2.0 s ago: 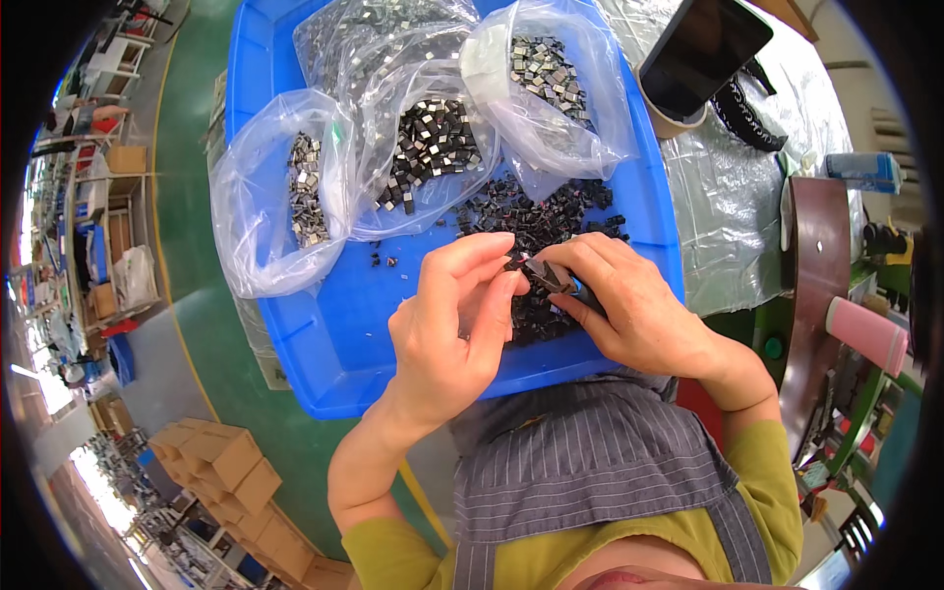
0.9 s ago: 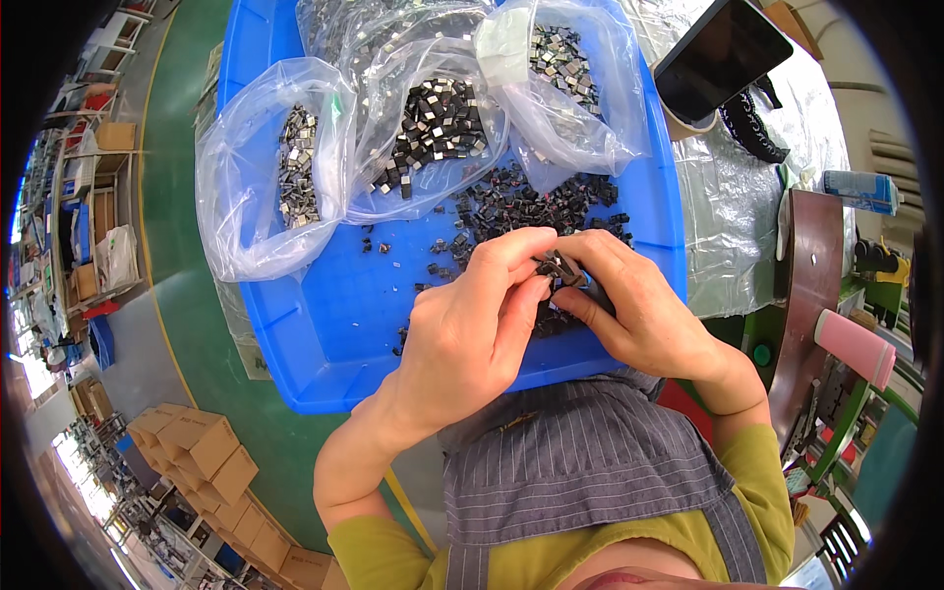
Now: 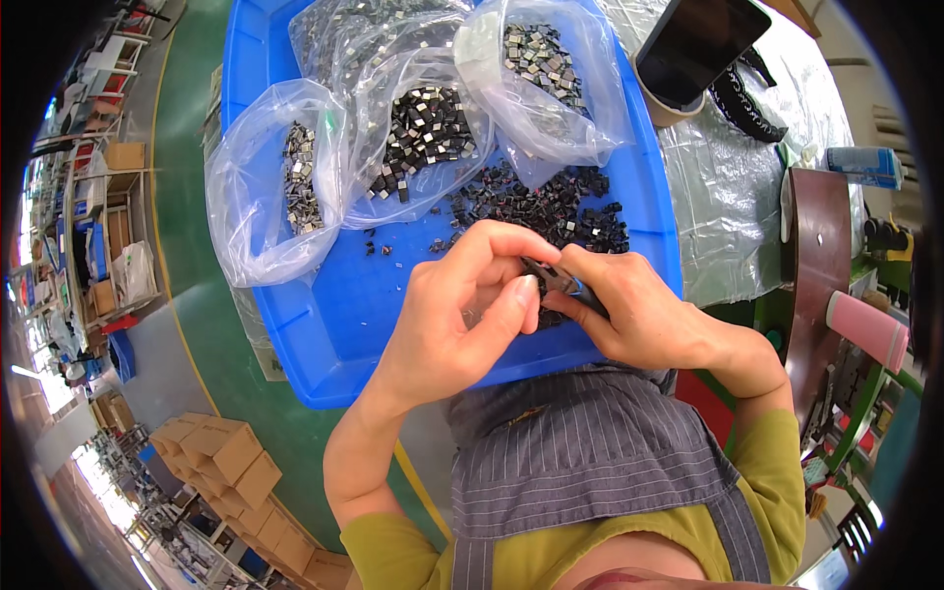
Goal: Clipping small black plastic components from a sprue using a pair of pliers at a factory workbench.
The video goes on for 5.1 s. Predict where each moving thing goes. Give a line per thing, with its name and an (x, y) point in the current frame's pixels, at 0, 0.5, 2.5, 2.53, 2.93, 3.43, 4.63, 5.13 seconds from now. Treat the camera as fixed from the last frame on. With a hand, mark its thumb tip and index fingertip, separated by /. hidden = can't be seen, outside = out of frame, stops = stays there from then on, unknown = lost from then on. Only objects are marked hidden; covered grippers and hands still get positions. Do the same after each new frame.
blue and black handled cutting pliers: (574, 288) (558, 308) (546, 280) (546, 282) (549, 283) (554, 296) (543, 277) (543, 281)
small black and silver component: (529, 271) (515, 294) (504, 261) (500, 266) (514, 271) (543, 292) (492, 273) (492, 278)
left hand: (523, 284)/(545, 250) (507, 299)/(493, 264) (501, 270)/(498, 259) (502, 272)/(500, 264) (507, 275)/(502, 253) (523, 299)/(541, 266) (495, 285)/(485, 241) (493, 290)/(490, 245)
right hand: (554, 300)/(564, 278) (554, 338)/(557, 314) (543, 311)/(553, 285) (543, 312)/(553, 285) (545, 315)/(551, 288) (546, 323)/(548, 299) (579, 277)/(549, 226) (568, 279)/(567, 257)

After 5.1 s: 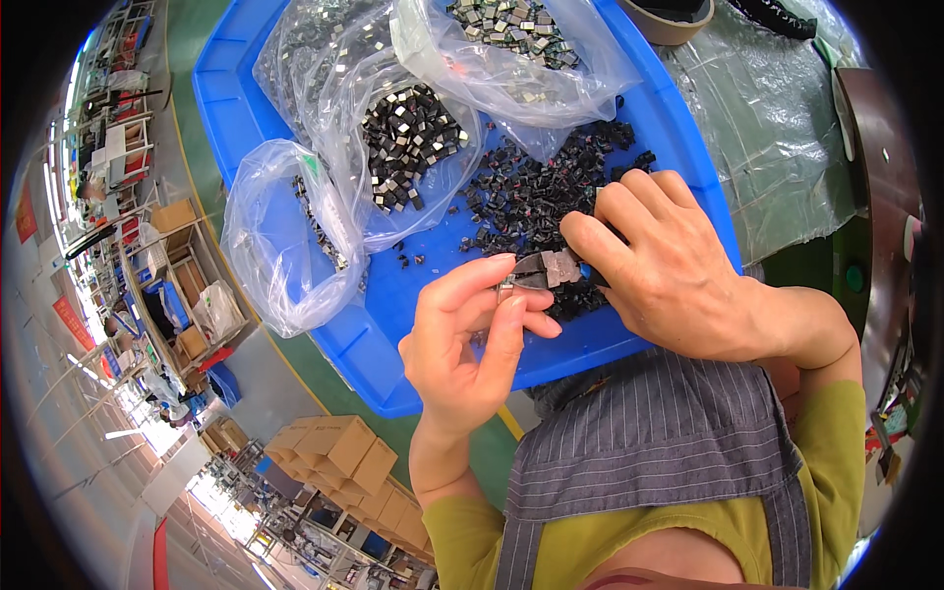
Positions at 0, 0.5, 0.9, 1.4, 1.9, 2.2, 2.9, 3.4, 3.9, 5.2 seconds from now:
blue and black handled cutting pliers: (574, 268) (571, 274) (571, 269) (573, 285) (574, 271) (573, 269) (578, 289) (576, 274) (576, 270) (577, 265)
left hand: (512, 298)/(495, 253) (510, 298)/(496, 255) (506, 296)/(495, 253) (507, 305)/(487, 262) (494, 300)/(488, 255) (501, 299)/(490, 257) (492, 304)/(494, 261) (503, 305)/(499, 257) (519, 301)/(507, 251) (510, 293)/(498, 243)
right hand: (603, 259)/(594, 237) (602, 277)/(595, 260) (601, 260)/(595, 239) (601, 283)/(594, 267) (595, 273)/(590, 251) (600, 265)/(594, 245) (584, 311)/(595, 281) (592, 278)/(590, 253) (603, 261)/(594, 243) (619, 257)/(587, 227)

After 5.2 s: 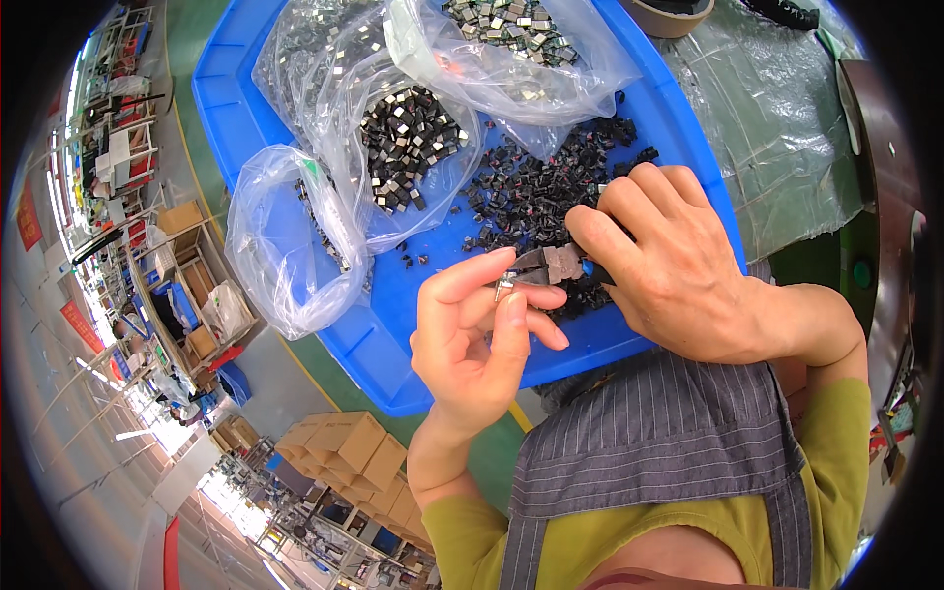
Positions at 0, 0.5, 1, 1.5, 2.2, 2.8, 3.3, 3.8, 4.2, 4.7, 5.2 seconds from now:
blue and black handled cutting pliers: (578, 264) (571, 267) (572, 271) (582, 261) (584, 272) (583, 271) (583, 269) (582, 269) (580, 268) (582, 280) (585, 297)
small black and silver component: (504, 285) (504, 289) (499, 287) (491, 270) (490, 282) (499, 285) (507, 285) (511, 284) (514, 284) (510, 288) (517, 299)
left hand: (509, 295)/(498, 245) (512, 294)/(502, 249) (506, 285)/(495, 252) (490, 279)/(491, 242) (483, 294)/(483, 249) (493, 302)/(488, 256) (504, 302)/(490, 256) unknown
right hand: (622, 255)/(588, 226) (607, 255)/(597, 233) (605, 269)/(601, 251) (614, 268)/(601, 242) (606, 268)/(598, 251) stops

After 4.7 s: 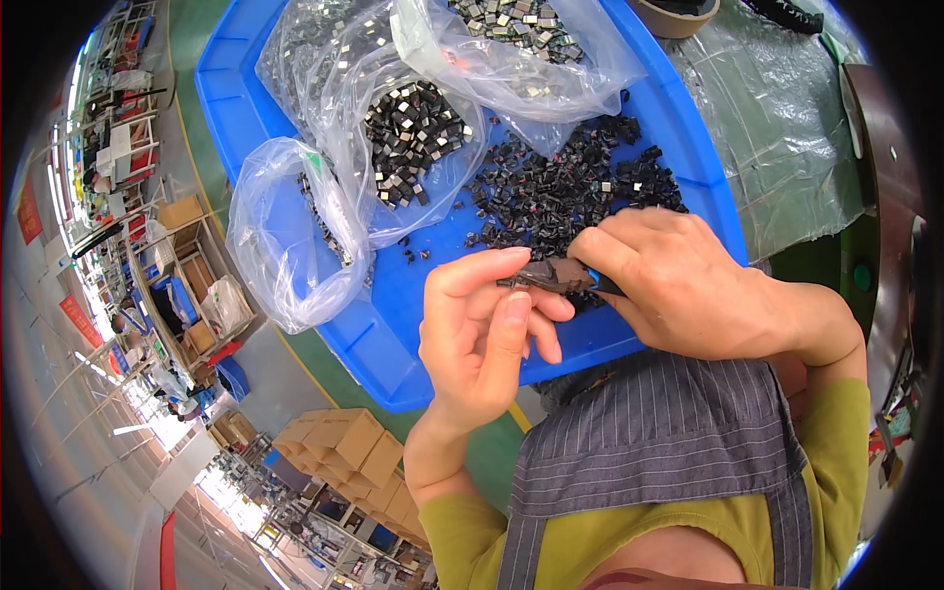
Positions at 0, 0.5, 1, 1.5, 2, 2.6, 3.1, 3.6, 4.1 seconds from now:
blue and black handled cutting pliers: (586, 277) (589, 295) (589, 296) (588, 283) (589, 269) (608, 271) (689, 282) (659, 295) (630, 297)
small black and silver component: (515, 283) (521, 295) (529, 296) (524, 280) (518, 286) (525, 288) (528, 286) (502, 83) hidden
left hand: (516, 297)/(509, 248) (517, 304)/(486, 213) (521, 300)/(492, 214) (524, 286)/(514, 271) (504, 285)/(495, 270) (529, 288)/(509, 292) (531, 287)/(511, 293) (490, 115)/(485, 90) (447, 153)/(445, 141)
right hand: (605, 278)/(604, 259) (593, 329)/(591, 301) (593, 331)/(591, 298) (587, 317)/(591, 284) (590, 302)/(596, 269) (602, 301)/(598, 263) (653, 304)/(649, 263) (648, 292)/(642, 254) (644, 280)/(623, 252)

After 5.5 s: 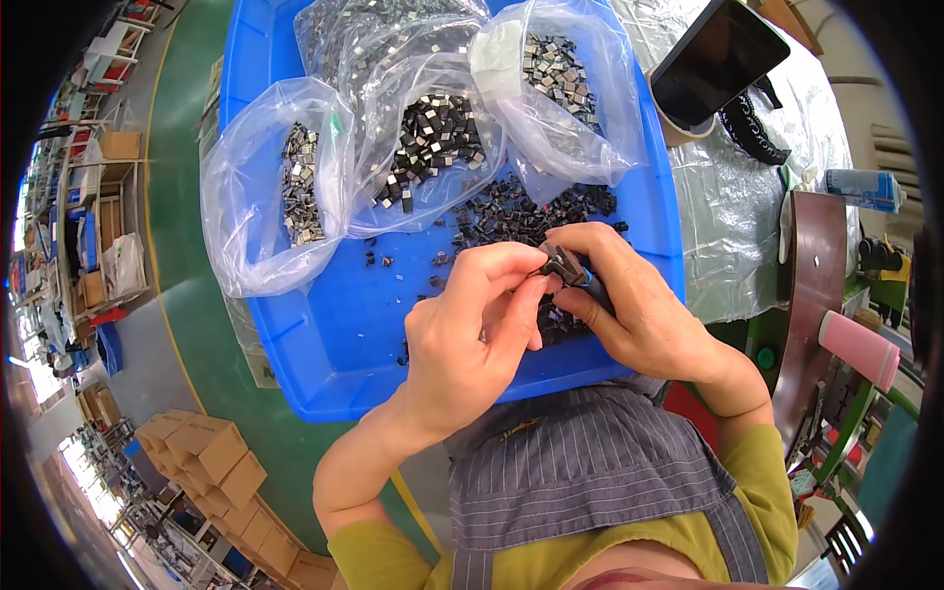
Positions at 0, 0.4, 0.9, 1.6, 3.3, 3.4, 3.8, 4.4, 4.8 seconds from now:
blue and black handled cutting pliers: (583, 276) (583, 277) (579, 288) (554, 327) (549, 327) (550, 325) (555, 316) (557, 319) (551, 304)
small black and silver component: (547, 268) (546, 272) (545, 276) (522, 321) (506, 310) (505, 308) (506, 305) (527, 309) (501, 288)
right hand: (561, 299)/(560, 254) (561, 299)/(561, 253) (559, 309)/(567, 277) (546, 349)/(565, 326) (550, 359)/(560, 333) (550, 358)/(561, 332) (550, 349)/(559, 317) (554, 344)/(567, 321) (550, 330)/(563, 303)

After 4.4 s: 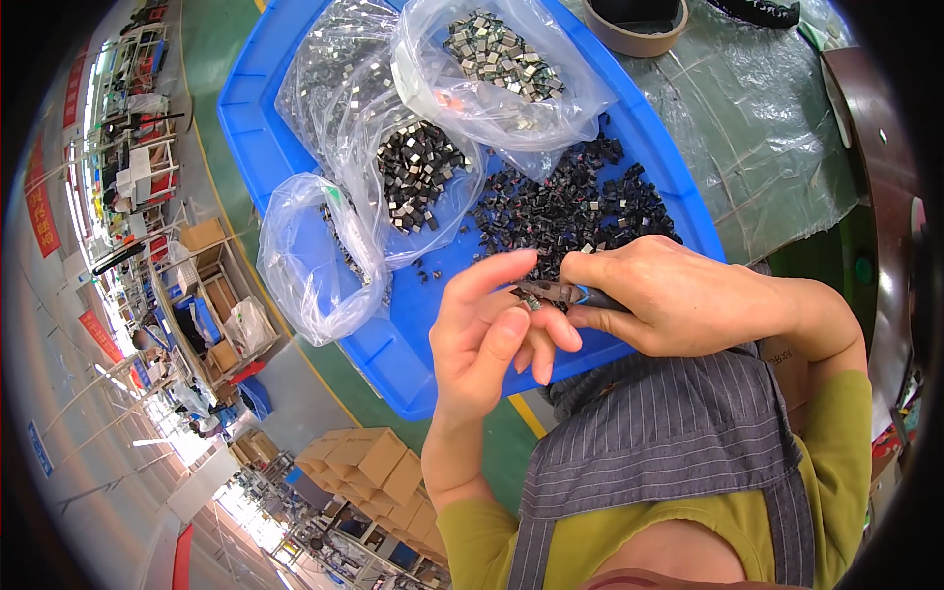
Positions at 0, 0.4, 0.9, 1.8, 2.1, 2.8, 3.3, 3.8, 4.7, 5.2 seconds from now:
blue and black handled cutting pliers: (580, 295) (574, 280) (573, 273) (573, 284) (573, 290) (569, 283) (569, 289) (572, 294) (573, 295) (578, 302)
small black and silver component: (528, 301) (493, 290) (495, 284) (502, 291) (499, 293) (507, 302) stops
left hand: (508, 306)/(521, 249) (485, 305)/(483, 256) (466, 295)/(487, 254) (471, 300)/(492, 261) (485, 307)/(491, 268) (505, 312)/(488, 272) (509, 316)/(490, 277) (502, 314)/(485, 279) (505, 313)/(490, 274) (497, 313)/(498, 277)
right hand: (578, 322)/(594, 292) (579, 306)/(585, 276) (607, 271)/(564, 226) (584, 289)/(583, 269) (575, 319)/(579, 289) (612, 269)/(573, 241) (596, 280)/(588, 262) (594, 300)/(583, 281) (598, 292)/(587, 273) (585, 328)/(590, 301)

